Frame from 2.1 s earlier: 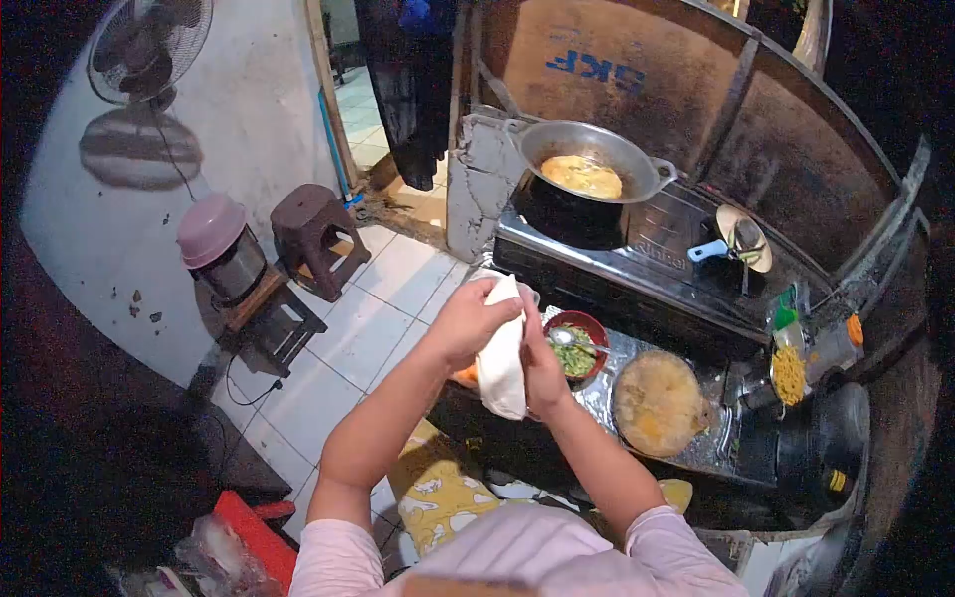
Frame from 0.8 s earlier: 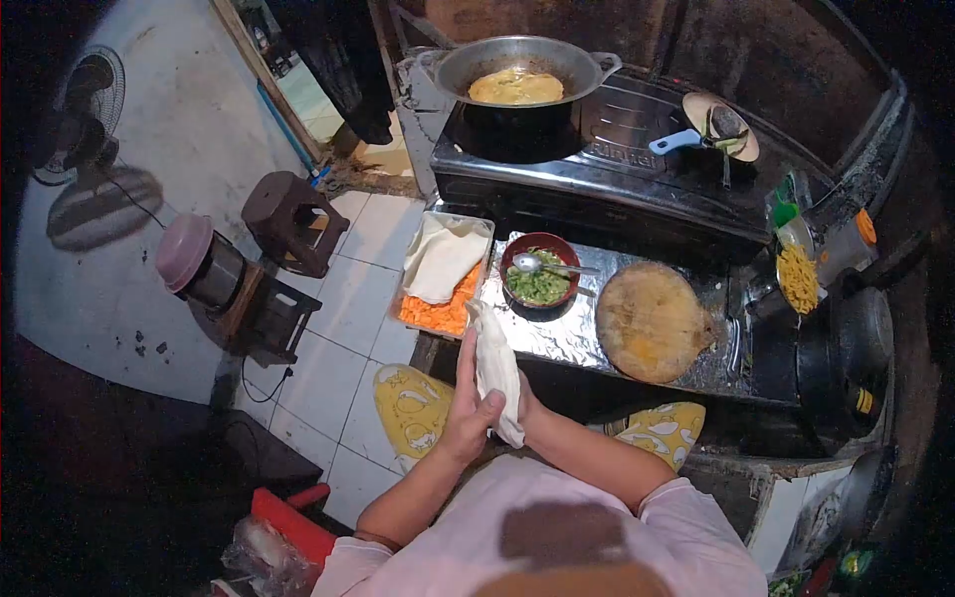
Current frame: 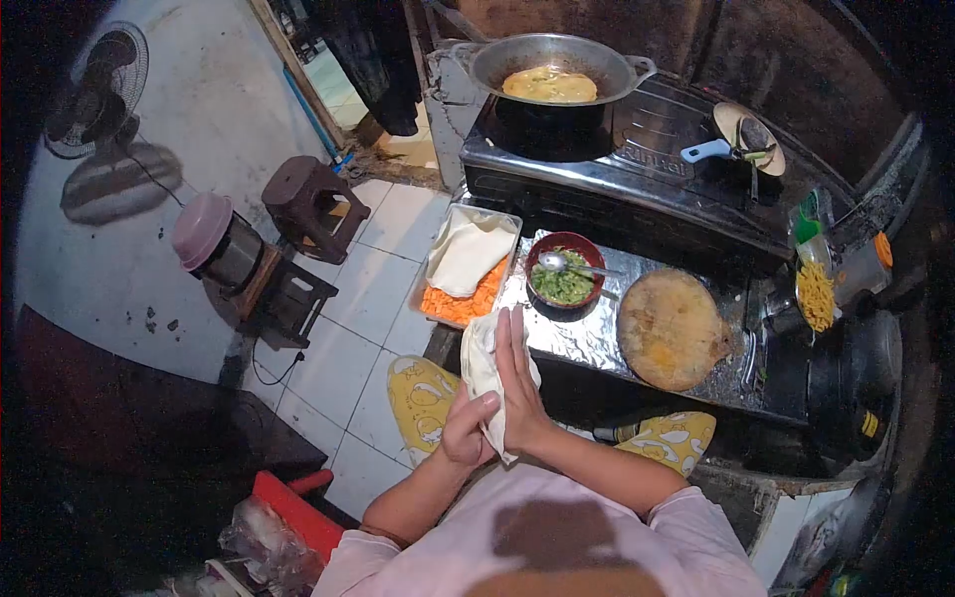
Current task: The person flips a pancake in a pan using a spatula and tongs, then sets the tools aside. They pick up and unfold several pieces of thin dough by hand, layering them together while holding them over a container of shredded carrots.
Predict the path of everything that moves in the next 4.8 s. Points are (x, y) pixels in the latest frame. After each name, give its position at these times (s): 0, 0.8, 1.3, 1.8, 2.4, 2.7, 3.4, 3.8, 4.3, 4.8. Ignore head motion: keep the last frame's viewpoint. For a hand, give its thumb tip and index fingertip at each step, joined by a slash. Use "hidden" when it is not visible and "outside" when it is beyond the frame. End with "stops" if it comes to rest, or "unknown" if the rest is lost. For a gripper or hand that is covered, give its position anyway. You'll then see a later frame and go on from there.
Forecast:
stack of thin white dough sheets: (482, 366) (454, 368) (446, 370) (448, 367) (462, 381) (478, 388) (468, 402) (460, 400) (458, 402) (464, 383)
left hand: (490, 400)/(495, 346) (444, 410)/(473, 352) (440, 398)/(464, 340) (446, 376)/(467, 342) (445, 367)/(462, 349) (464, 376)/(483, 361) (433, 400)/(463, 381) (425, 399)/(450, 383) (411, 391)/(439, 369) (439, 370)/(450, 333)
right hand: (480, 387)/(511, 315) (462, 382)/(470, 378) (462, 374)/(468, 371) (466, 373)/(471, 370) (479, 367)/(485, 365) (472, 360)/(482, 366) (495, 371)/(498, 393) (491, 372)/(490, 388) (485, 368)/(484, 387) (472, 383)/(467, 376)

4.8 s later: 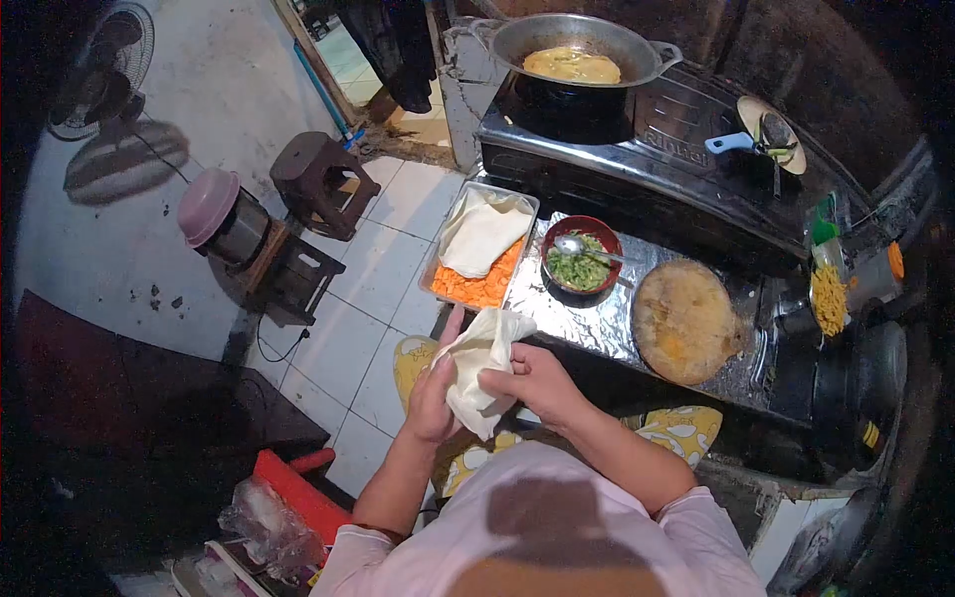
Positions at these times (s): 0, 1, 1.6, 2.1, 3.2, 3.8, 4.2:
stack of thin white dough sheets: (477, 369) (481, 351) (463, 334) (473, 341) (527, 386) stops
left hand: (453, 355)/(464, 316) (455, 345)/(478, 319) (437, 336)/(473, 309) (453, 309)/(494, 292) (489, 362)/(501, 331) (485, 360)/(522, 363) (473, 367)/(523, 368)
right hand: (486, 369)/(480, 361) (483, 367)/(507, 319) (468, 371)/(468, 313) (511, 391)/(481, 358) (588, 399)/(570, 376) (613, 396)/(571, 392) (616, 395)/(575, 395)

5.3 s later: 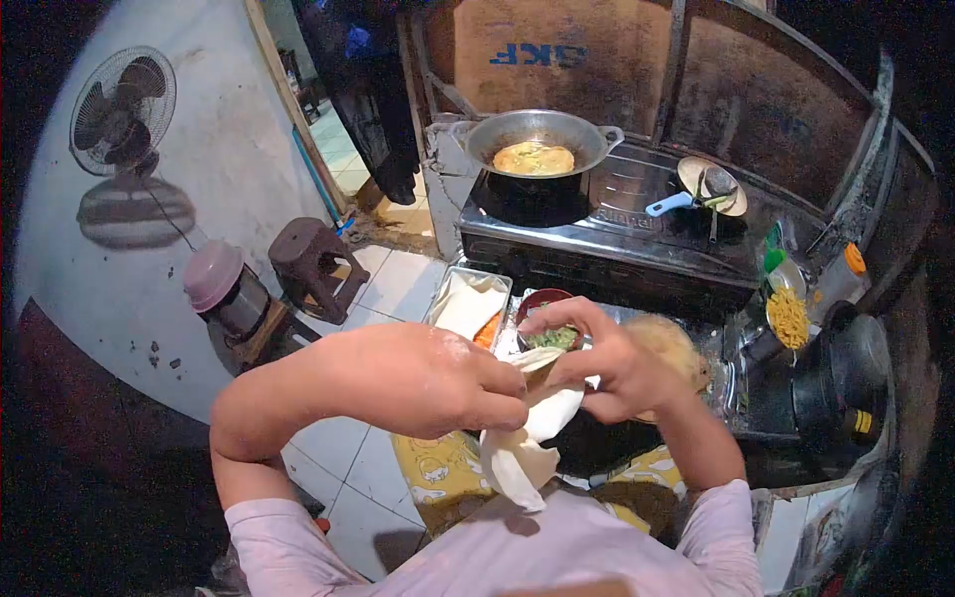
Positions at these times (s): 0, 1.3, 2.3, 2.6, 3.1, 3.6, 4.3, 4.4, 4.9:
stack of thin white dough sheets: (530, 425) (488, 406) (482, 414) (485, 424) (470, 397) (395, 376) (376, 382) (388, 381) (481, 439)
single thin white dough sheet: hidden hidden hidden hidden hidden (575, 394) (659, 383) (676, 381) (684, 440)
left hand: (470, 422)/(501, 418) (453, 414)/(478, 402) (434, 383)/(479, 388) (434, 397)/(473, 408) (411, 378)/(438, 382) (310, 364)/(341, 361) (254, 371)/(278, 371) (263, 386)/(292, 391) (455, 435)/(457, 417)
right hand: (571, 393)/(547, 392) (540, 424)/(503, 411) (542, 417)/(533, 400) (544, 418)/(538, 399) (561, 392)/(551, 372) (652, 375)/(640, 365) (722, 320)/(706, 328) (701, 343)/(676, 349) (729, 432)/(720, 405)

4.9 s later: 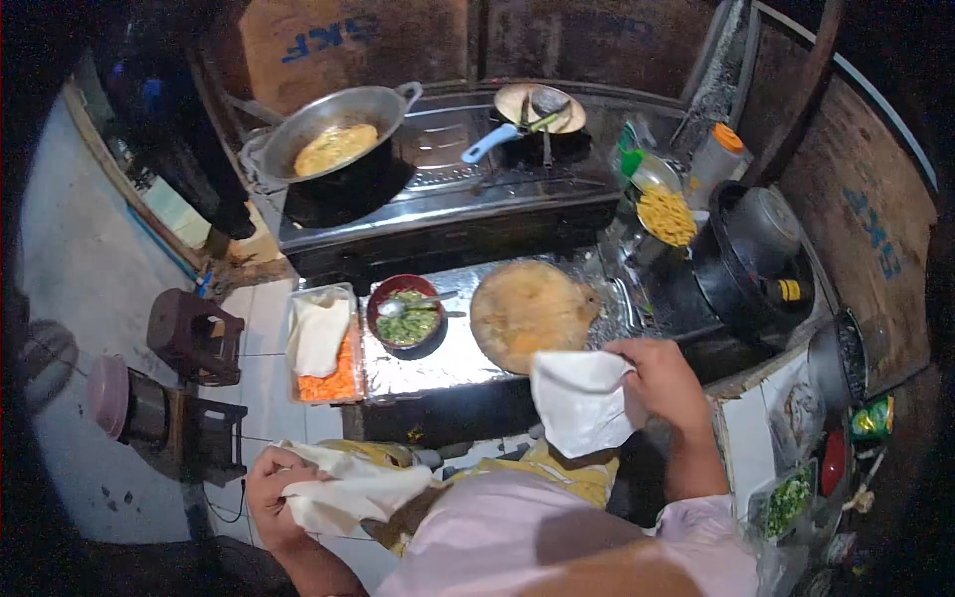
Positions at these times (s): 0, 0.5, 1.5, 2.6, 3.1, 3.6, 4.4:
stack of thin white dough sheets: (351, 490) (318, 449) (262, 482) (248, 475) (298, 497) (338, 476) (477, 463)
single thin white dough sheet: (582, 400) (659, 355) (360, 312) (283, 339) (296, 347) (314, 374) (669, 468)
left hand: (324, 496)/(317, 477) (282, 465)/(282, 452) (259, 499)/(254, 485) (250, 494)/(240, 477) (276, 487)/(279, 479) (307, 502)/(298, 489) (430, 458)/(445, 443)
right hand: (633, 375)/(611, 349) (675, 332)/(674, 326) (331, 276)/(356, 278) (265, 311)/(274, 298) (262, 291)/(276, 300) (303, 346)/(305, 339) (662, 475)/(664, 461)

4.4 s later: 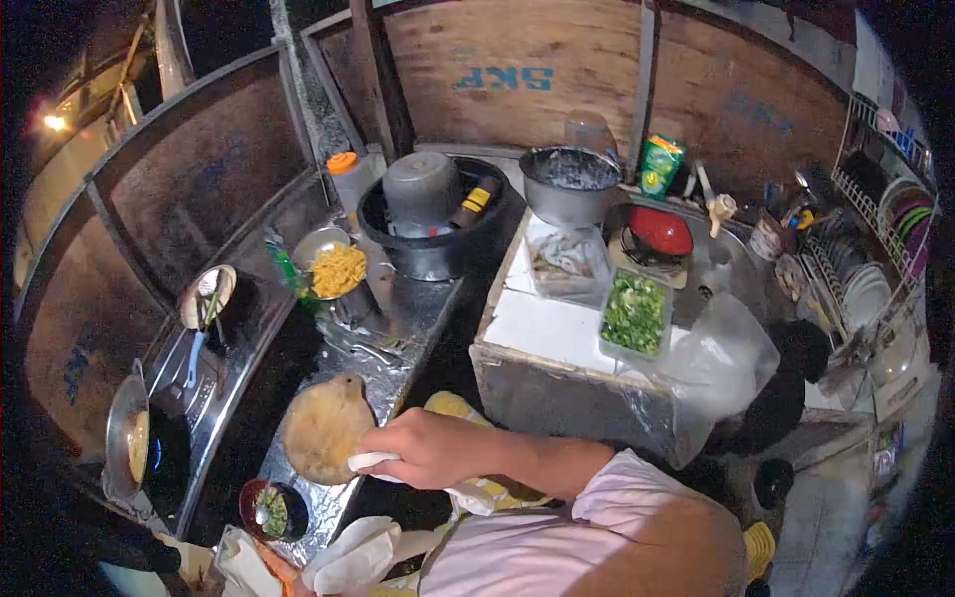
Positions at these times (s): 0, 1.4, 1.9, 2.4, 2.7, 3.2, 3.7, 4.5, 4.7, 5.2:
stack of thin white dough sheets: (355, 555) (332, 571) (316, 587) outside outside outside outside outside outside outside
single thin white dough sheet: (376, 463) (292, 451) (203, 350) (205, 502) (233, 593) outside (233, 593) outside outside outside
left hand: (326, 577)/(321, 561) (320, 593)/(314, 577) outside/(305, 596) outside outside outside outside outside outside outside
right hand: (371, 472)/(367, 462) (276, 432)/(273, 424) (168, 314)/(171, 310) (172, 493)/(170, 491) (196, 580)/(196, 578) outside (208, 588)/(204, 588) outside outside (307, 585)/(297, 596)

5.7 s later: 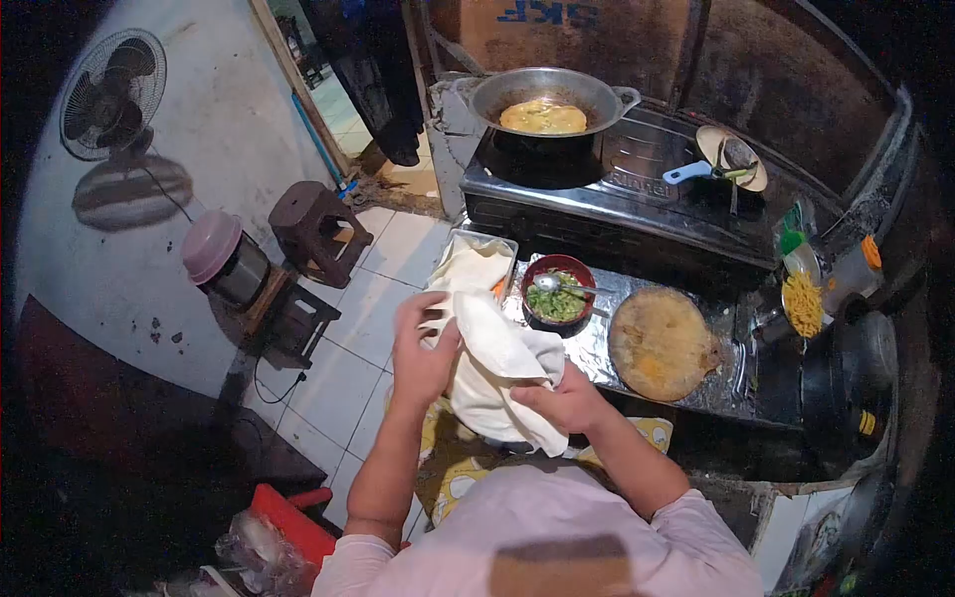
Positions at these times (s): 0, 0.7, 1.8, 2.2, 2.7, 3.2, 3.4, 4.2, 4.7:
stack of thin white dough sheets: (500, 373) (462, 384) (395, 369) (394, 361) (370, 343) (376, 343) (397, 353) (366, 325) (360, 301)
single thin white dough sheet: hidden hidden (486, 347) (493, 342) (496, 326) (505, 380) (503, 397) (488, 378) (492, 373)
left hand: (451, 320)/(440, 299) (443, 393)/(473, 375) (369, 384)/(391, 341) (361, 370)/(380, 333) (332, 355)/(347, 307) (336, 364)/(360, 299) (350, 364)/(385, 305) (330, 342)/(349, 288) (317, 314)/(330, 263)
right hand: (514, 390)/(502, 361) (458, 403)/(478, 402) (550, 315)/(519, 300) (558, 312)/(532, 295) (562, 295)/(537, 281) (575, 334)/(501, 333) (533, 369)/(493, 362) (522, 365)/(508, 353) (530, 365)/(511, 352)

